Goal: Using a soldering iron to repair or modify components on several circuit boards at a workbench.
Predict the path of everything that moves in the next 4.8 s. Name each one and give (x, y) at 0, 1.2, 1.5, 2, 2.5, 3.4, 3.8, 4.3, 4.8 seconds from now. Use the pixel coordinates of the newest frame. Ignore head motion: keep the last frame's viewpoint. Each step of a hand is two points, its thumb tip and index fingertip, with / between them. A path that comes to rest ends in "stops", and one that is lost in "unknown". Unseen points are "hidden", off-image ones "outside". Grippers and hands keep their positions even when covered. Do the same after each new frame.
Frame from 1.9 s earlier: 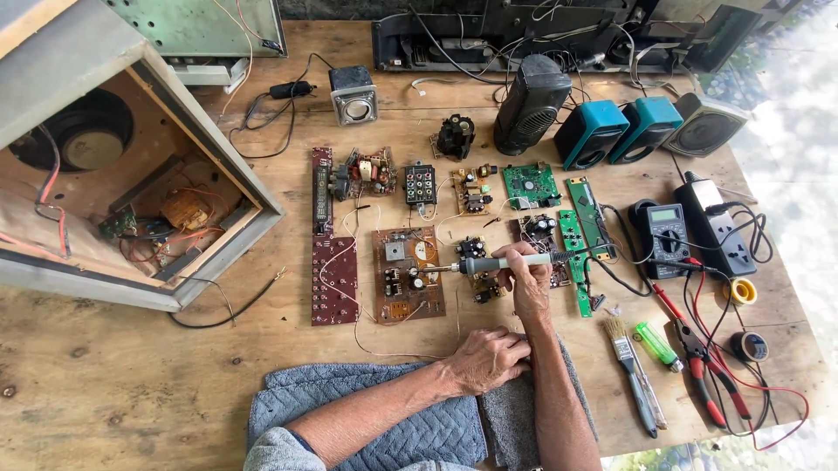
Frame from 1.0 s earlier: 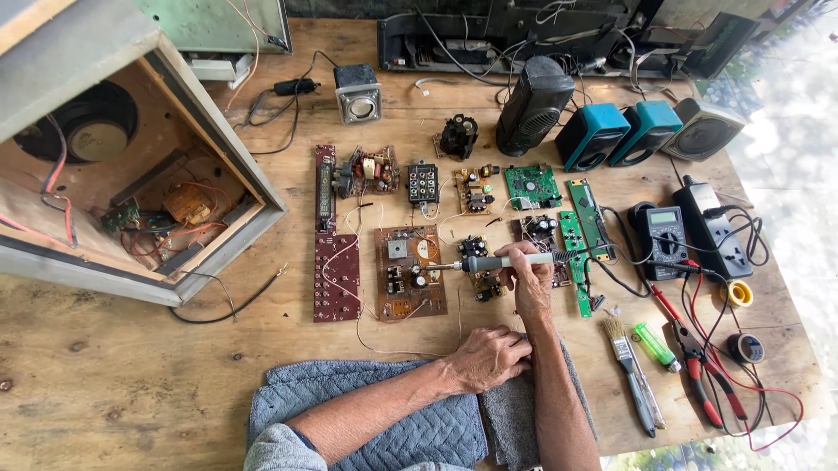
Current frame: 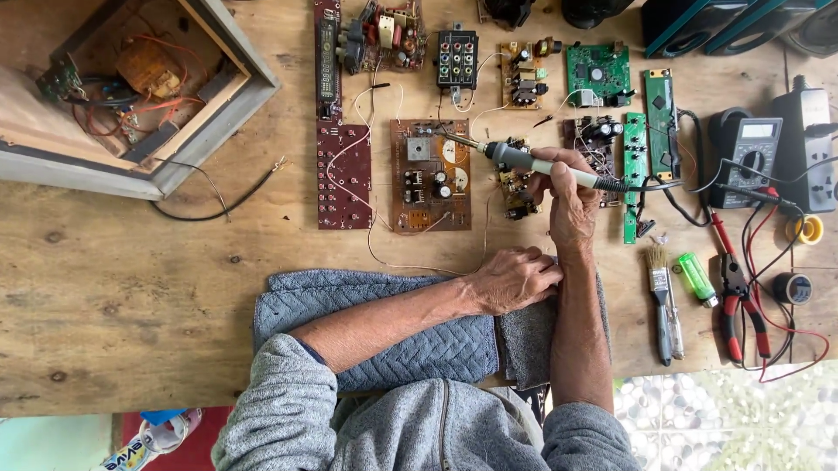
right hand: (559, 166)/(539, 154) (534, 167)/(520, 156) (545, 166)/(531, 154) (553, 163)/(541, 154) (564, 161)/(550, 151) (556, 159)/(540, 154) (558, 158)/(542, 152) (567, 158)/(545, 157) (566, 158)/(545, 158)

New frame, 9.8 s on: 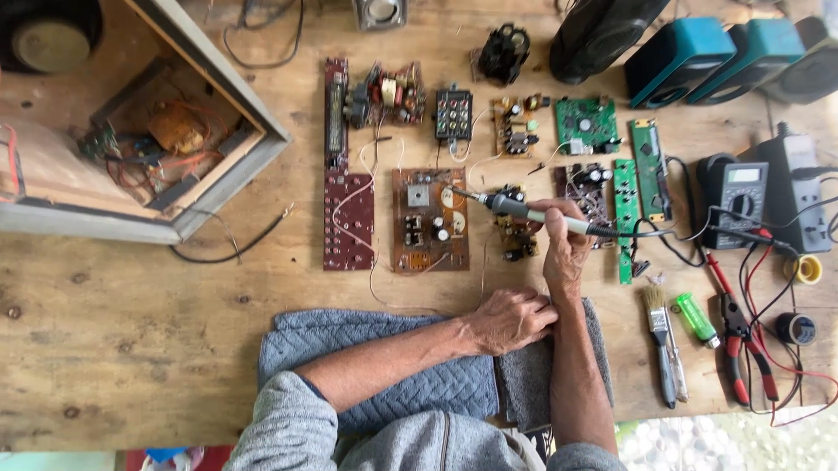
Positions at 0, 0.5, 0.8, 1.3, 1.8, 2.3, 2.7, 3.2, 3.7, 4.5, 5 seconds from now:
gray and white soldering iron: (525, 212) (525, 209) (529, 210) (529, 211) (522, 212) (520, 212) (519, 211) (536, 216) (539, 221) stops
right hand: (550, 204)/(530, 199) (551, 206)/(533, 203) (556, 207)/(540, 204) (560, 209)/(539, 207) (548, 209)/(532, 210) (548, 208)/(531, 210) (546, 210)/(529, 211) (573, 211)/(552, 212) (577, 210)/(558, 215) stops

